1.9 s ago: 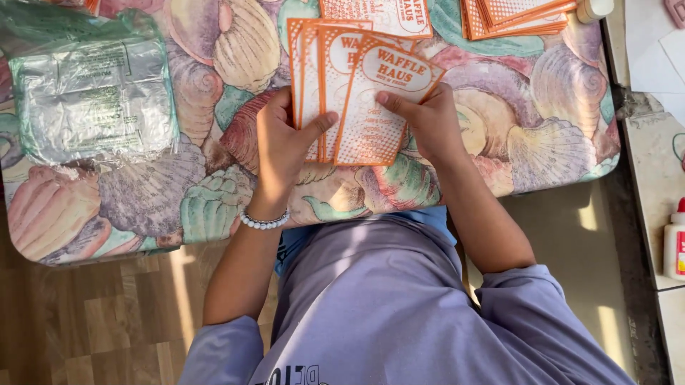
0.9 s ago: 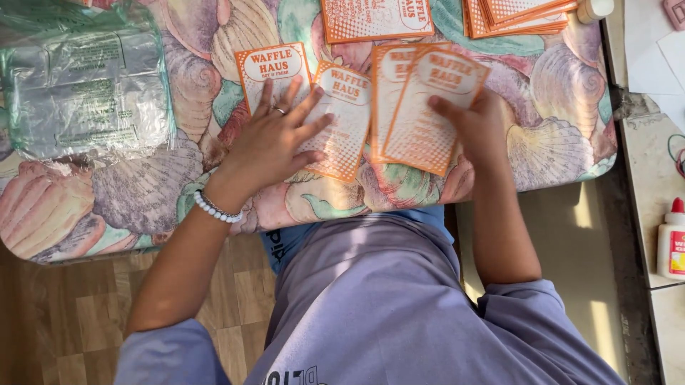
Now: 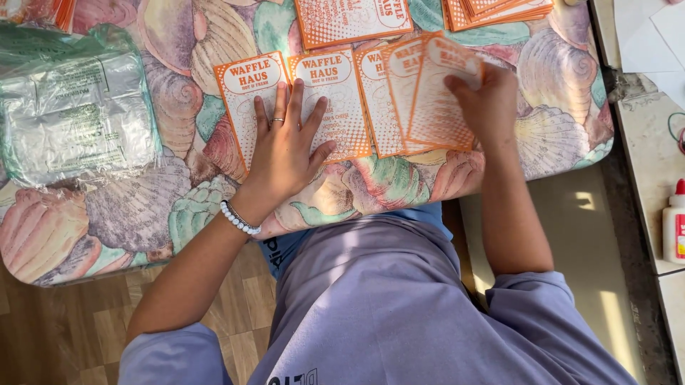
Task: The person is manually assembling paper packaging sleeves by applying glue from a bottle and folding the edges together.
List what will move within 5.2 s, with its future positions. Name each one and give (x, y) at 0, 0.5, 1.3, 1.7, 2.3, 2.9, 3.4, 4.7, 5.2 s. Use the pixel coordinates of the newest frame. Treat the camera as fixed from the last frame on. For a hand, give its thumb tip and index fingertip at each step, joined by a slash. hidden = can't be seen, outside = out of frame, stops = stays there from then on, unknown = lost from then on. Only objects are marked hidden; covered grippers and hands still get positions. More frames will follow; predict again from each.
orange and white Waffle Haus paper sleeve: (407, 88) (465, 72) stops
orange and white Waffle Haus paper sleeve: (446, 93) (483, 81) (523, 88) (533, 78) (508, 87) (527, 104) (519, 104) (518, 98) (518, 96)
white glue bottle with red tip: (674, 228) (674, 228) (674, 228) (674, 228) (674, 228) (674, 228) (666, 229) (536, 146) (552, 149)
left hand: (334, 143)/(324, 100) (389, 148)/(405, 115) (441, 139)/(459, 114) (438, 141)/(456, 113) (450, 150)/(471, 119) (460, 163)/(472, 142) (456, 161)/(470, 140) (455, 170)/(475, 157) (458, 170)/(471, 160)
right hand: (451, 79)/(461, 94) (490, 72)/(502, 83) (528, 123)/(562, 95) (571, 102)/(579, 88) (502, 137)/(503, 107) (621, 182)/(669, 165) (661, 243)/outside (509, 151)/(544, 145) (528, 140)/(554, 144)

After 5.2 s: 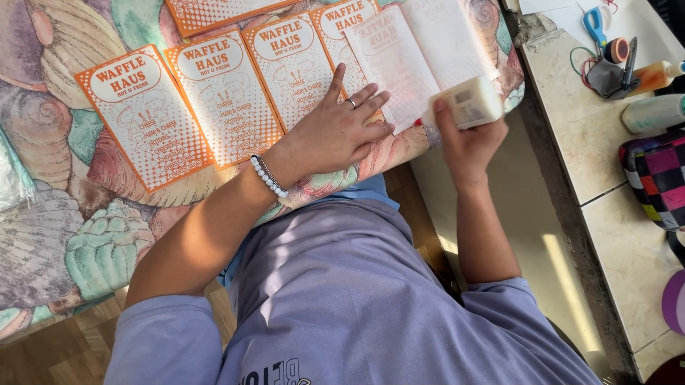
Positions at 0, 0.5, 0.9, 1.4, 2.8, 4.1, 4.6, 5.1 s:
orange and white Waffle Haus paper sleeve: (420, 56) (421, 53) (422, 55) (424, 52) (403, 58) (389, 67) stops
white glue bottle with red tip: (467, 105) (468, 103) (447, 116) (482, 96) (576, 117) (469, 113) (471, 114) (480, 107)
left hand: (378, 144)/(390, 130) (376, 144)/(390, 129) (376, 143)/(390, 130) (375, 143)/(391, 129) (390, 101)/(402, 86) (369, 138)/(385, 104) stops
right hand: (439, 101)/(465, 101) (440, 98)/(462, 99) (425, 110)/(439, 113) (459, 89)/(471, 93) (571, 106)/(570, 113) (445, 107)/(459, 108) (448, 107)/(465, 108) (458, 99)/(473, 101)

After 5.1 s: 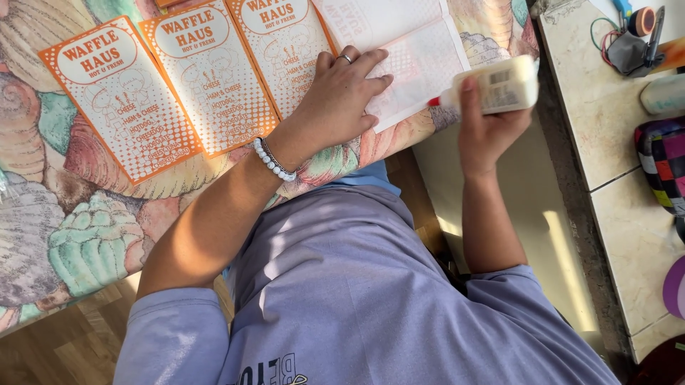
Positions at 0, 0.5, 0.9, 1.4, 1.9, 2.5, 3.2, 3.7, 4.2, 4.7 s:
orange and white Waffle Haus paper sleeve: (394, 41) (394, 41) (394, 39) (397, 40) (406, 35) (417, 76) (431, 74) (371, 76) (352, 78) (332, 82)
white glue bottle with red tip: (493, 88) (508, 82) (537, 71) (634, 97) (613, 124) (620, 138) stops
left hand: (369, 121)/(388, 83) (369, 119)/(388, 82) (368, 118)/(388, 82) (393, 83)/(383, 13) (379, 52)/outside (427, 137)/(428, 55) (416, 92)/(413, 63) (349, 75)/(335, 50) (300, 58)/(295, 54) (276, 82)/(279, 73)
right hand: (468, 78)/(485, 80) (486, 71)/(504, 72) (521, 61)/(549, 58) (623, 95)/(641, 89) (622, 124)/(642, 134) (568, 95)/(595, 90) (508, 72)/(558, 50) (380, 58)/outside (388, 46)/outside (326, 84)/(350, 33)

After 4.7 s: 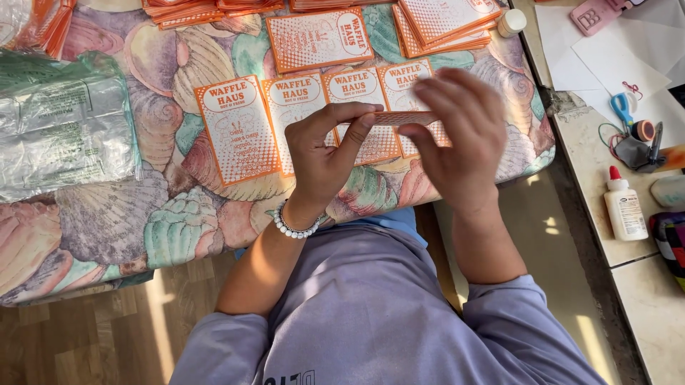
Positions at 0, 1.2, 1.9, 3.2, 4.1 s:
orange and white Waffle Haus paper sleeve: (405, 119) (382, 121) (373, 120) (389, 120) (401, 134)
left hand: (369, 114)/(371, 110) (340, 102)/(337, 93) (323, 108)/(322, 119) (338, 108)/(335, 115) (374, 180)/(365, 150)
right hand: (402, 119)/(422, 91) (438, 113)/(469, 66) (438, 102)/(479, 57) (437, 94)/(441, 89) (431, 127)/(426, 111)

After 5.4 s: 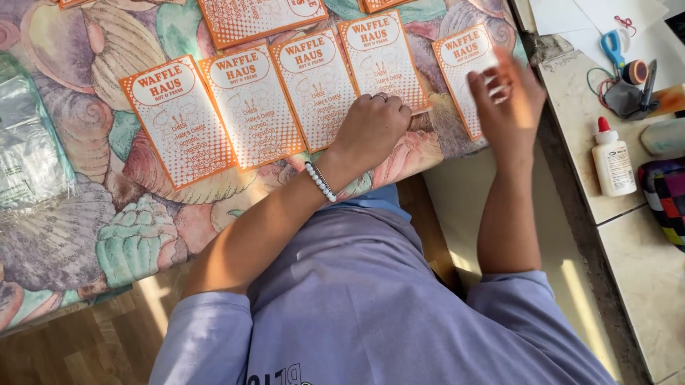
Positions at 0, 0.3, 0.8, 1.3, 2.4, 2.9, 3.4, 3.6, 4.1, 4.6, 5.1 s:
orange and white Waffle Haus paper sleeve: (383, 64) (388, 75) (409, 63) (415, 76) (416, 76) (409, 73) stops
white glue bottle with red tip: (612, 163) (612, 163) (612, 163) (612, 163) hidden (437, 123) (431, 135) (459, 121) (463, 122) (459, 125) (474, 120)
left hand: (401, 115)/(395, 124) (406, 114)/(416, 92) (374, 111)/(386, 54) (398, 145)/(402, 112) (381, 126)/(392, 100) (378, 136)/(390, 88) (380, 138)/(393, 105) stops
right hand: (475, 76)/(496, 50) (426, 96)/(437, 75) (448, 92)/(464, 76) (487, 96)/(500, 73) unknown

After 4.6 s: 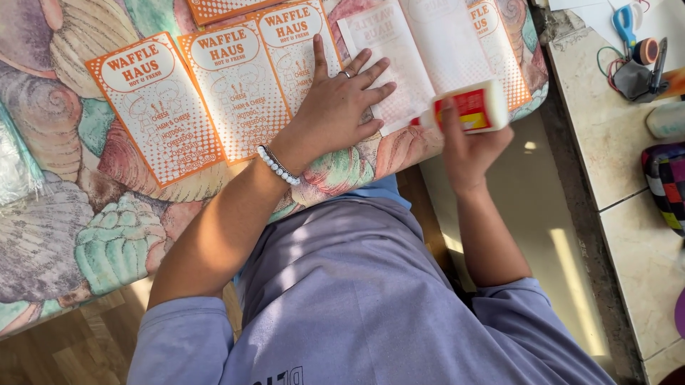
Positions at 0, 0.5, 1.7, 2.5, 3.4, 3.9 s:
orange and white Waffle Haus paper sleeve: (415, 49) (418, 50) (401, 27) (364, 69) stops
white glue bottle with red tip: (468, 110) (485, 104) (582, 110) (453, 122) (411, 140) (474, 112)
left hand: (382, 123)/(394, 89) (380, 123)/(393, 90) (367, 41)/(384, 3) (360, 141)/(343, 99) (358, 148)/(342, 106) (357, 148)/(340, 108)
right hand: (448, 98)/(454, 113) (466, 90)/(466, 110) (576, 97)/(564, 108) (433, 111)/(439, 124) (392, 135)/(401, 143) (460, 98)/(465, 111)

